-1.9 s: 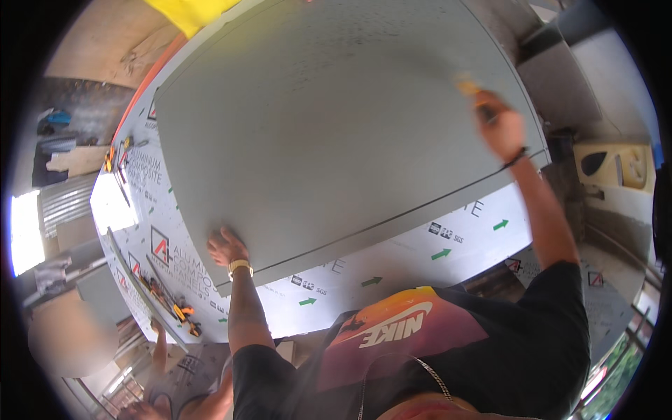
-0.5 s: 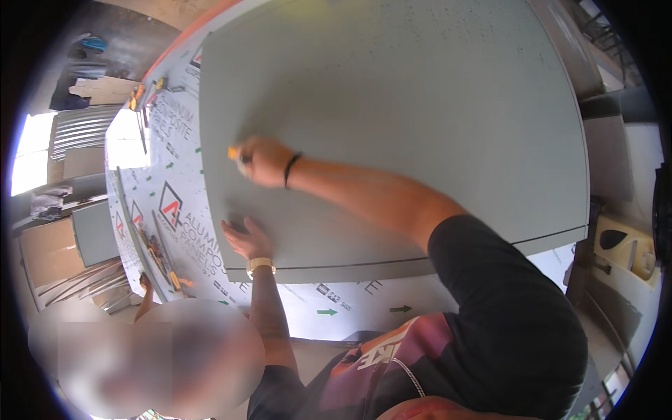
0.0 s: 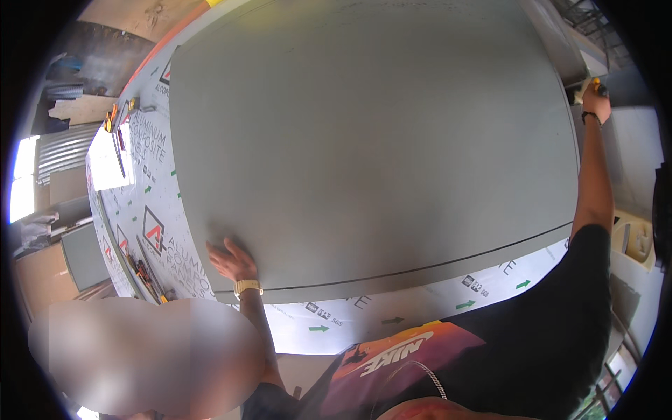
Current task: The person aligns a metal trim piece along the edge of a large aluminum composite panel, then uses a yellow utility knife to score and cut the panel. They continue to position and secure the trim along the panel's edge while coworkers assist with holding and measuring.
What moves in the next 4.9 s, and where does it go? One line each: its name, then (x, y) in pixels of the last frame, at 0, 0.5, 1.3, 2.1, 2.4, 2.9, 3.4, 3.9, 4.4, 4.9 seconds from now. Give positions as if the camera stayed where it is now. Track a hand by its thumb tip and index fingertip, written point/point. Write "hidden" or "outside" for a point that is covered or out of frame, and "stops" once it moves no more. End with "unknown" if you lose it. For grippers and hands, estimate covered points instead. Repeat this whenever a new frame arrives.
yellow-handled paint brush: (591, 89) (213, 120) (299, 0) (551, 20) (241, 9) outside (566, 19) (566, 43) (563, 70) (601, 129)
left hand: (226, 239)/(206, 242) (224, 241)/(206, 243) (223, 242)/(205, 244) (226, 243)/(207, 245) (226, 243)/(208, 243) (226, 246)/(206, 247) (219, 246)/(201, 249) (220, 247)/(201, 248) (219, 243)/(202, 244) (281, 274)/(248, 259)
right hand: (586, 69)/(594, 85) (215, 110)/(217, 106) (311, 10)/(317, 9) (545, 14)/(553, 19) outside outside (561, 21)/(569, 28) (539, 2)/(542, 1) (572, 67)/(574, 76) (595, 133)/(597, 130)

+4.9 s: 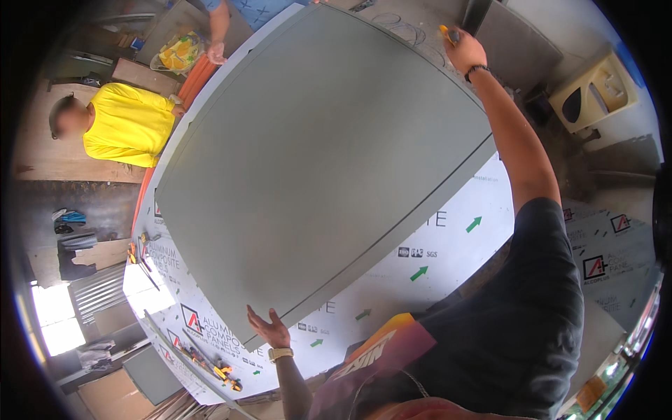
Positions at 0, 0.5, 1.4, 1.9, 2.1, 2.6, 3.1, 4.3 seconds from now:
yellow-handled paint brush: (447, 35) (487, 86) (463, 90) (463, 202) (390, 310) (355, 368) (364, 376) hidden
large gray composite panel: (315, 157) (315, 157) (315, 157) (315, 157) (315, 157) (315, 157) (315, 157) (360, 111)
left hand: (271, 310)/(247, 308) (307, 335)/(285, 333) (339, 344)/(318, 340) (345, 312)/(330, 299) (395, 337)/(369, 323) (360, 364)/(328, 356) (363, 372)/(347, 365) (398, 372)/(399, 371)
right hand: (444, 44)/(448, 39) (469, 77)/(475, 68) (472, 82)/(475, 83) (479, 198)/(477, 196) (394, 312)/(392, 301) (516, 223)/(522, 210) (508, 174)/(516, 165) (511, 105)/(520, 98)

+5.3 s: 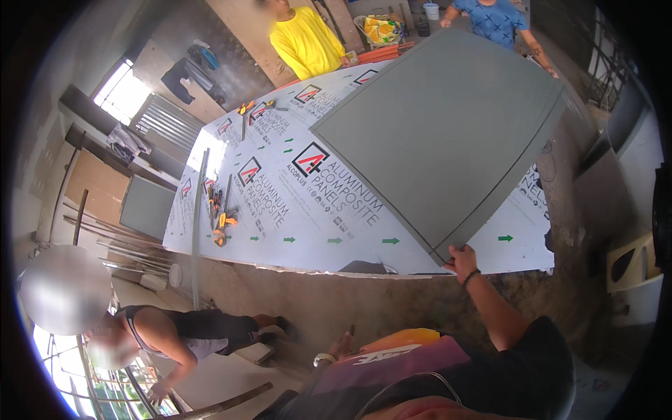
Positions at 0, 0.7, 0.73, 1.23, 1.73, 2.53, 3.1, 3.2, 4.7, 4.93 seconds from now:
yellow-handled paint brush: (348, 338) hidden hidden hidden (329, 350) (286, 310) (256, 231) (252, 233) stops
large gray composite panel: (446, 131) (407, 172) (405, 170) (412, 152) stops
long metal trim piece: (196, 226) (196, 226) (196, 226) (196, 226) (196, 226) (196, 226) (196, 226) (196, 226) (251, 152) (286, 148)
left hand: (349, 334)/(350, 338) (299, 339)/(305, 343) (297, 339)/(303, 342) (309, 351)/(312, 352) (325, 332)/(327, 338) (283, 290)/(279, 286) (262, 222)/(252, 218) (254, 211)/(240, 206) (208, 223)/(204, 212) (225, 220)/(222, 207)
right hand: (451, 245)/(453, 247) (358, 277)/(358, 279) (358, 276)/(358, 278) (335, 281)/(345, 286) (356, 269)/(358, 265) (336, 255)/(336, 251) (319, 253)/(324, 249) (317, 250)/(322, 246) (322, 238)/(329, 232) (345, 207)/(349, 192)

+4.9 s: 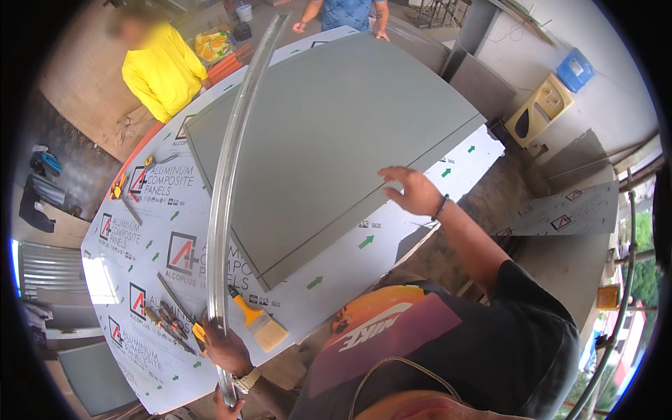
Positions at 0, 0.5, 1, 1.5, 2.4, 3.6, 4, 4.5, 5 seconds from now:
long metal trim piece: (224, 189) (377, 165) (464, 178) (434, 150) (420, 81) (437, 92) stops
yellow and black bar clamp: (198, 332) (198, 332) (198, 332) (198, 332) (198, 332) (198, 332) (201, 330) (199, 331) (210, 313)
left hand: (223, 328)/(205, 316) (330, 274)/(317, 249) (401, 207)/(404, 175) (393, 131)/(380, 108) (404, 158)/(386, 146) (249, 286)/(238, 288) (330, 281)/(345, 269) stops
right hand: (388, 191)/(383, 174) (480, 111)/(480, 74) (535, 163)/(528, 145) (509, 224)/(515, 219) (457, 126)/(462, 119) (460, 171)/(461, 166) (439, 200)/(437, 190) (424, 35)/(447, 26) (438, 44)/(447, 36)

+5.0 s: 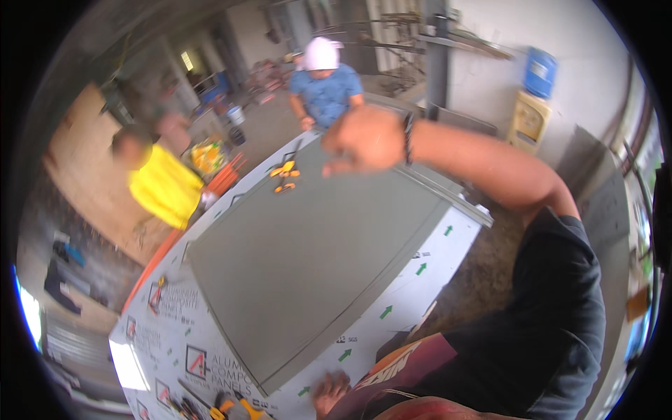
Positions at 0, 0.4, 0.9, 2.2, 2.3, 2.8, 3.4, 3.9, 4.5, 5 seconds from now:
long metal trim piece: (420, 176) (420, 176) (420, 176) (417, 191) (418, 193) (419, 194) (421, 194) (418, 191) stops
yellow and black bar clamp: (217, 412) (215, 388) (428, 215) (517, 259) (515, 256) (508, 247) (508, 238) (501, 231) (498, 224) (494, 223)
left hand: (326, 388)/(341, 375) (317, 395)/(318, 381) (400, 241)/(372, 222) (459, 220)/(465, 208) stops
right hand: (337, 174)/(350, 154) (452, 310)/(447, 303) (502, 239)/(492, 234) (519, 266)/(510, 255) (518, 262)/(509, 250) (515, 251)/(506, 240) (514, 241)/(505, 229) (506, 234)/(497, 227) (498, 228)/(495, 224) (497, 229)/(493, 221)

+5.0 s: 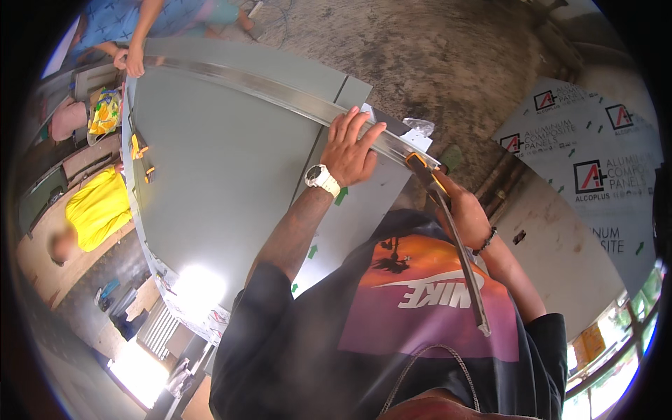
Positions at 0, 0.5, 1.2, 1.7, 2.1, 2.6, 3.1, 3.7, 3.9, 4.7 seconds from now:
right hand: (435, 206)/(438, 172) (437, 207)/(438, 172) (445, 208)/(441, 175) (445, 207)/(441, 175) (443, 205)/(441, 172) (443, 205)/(442, 172) (448, 207)/(442, 172) (449, 204)/(443, 172) (450, 202)/(443, 172) (447, 198)/(441, 169)

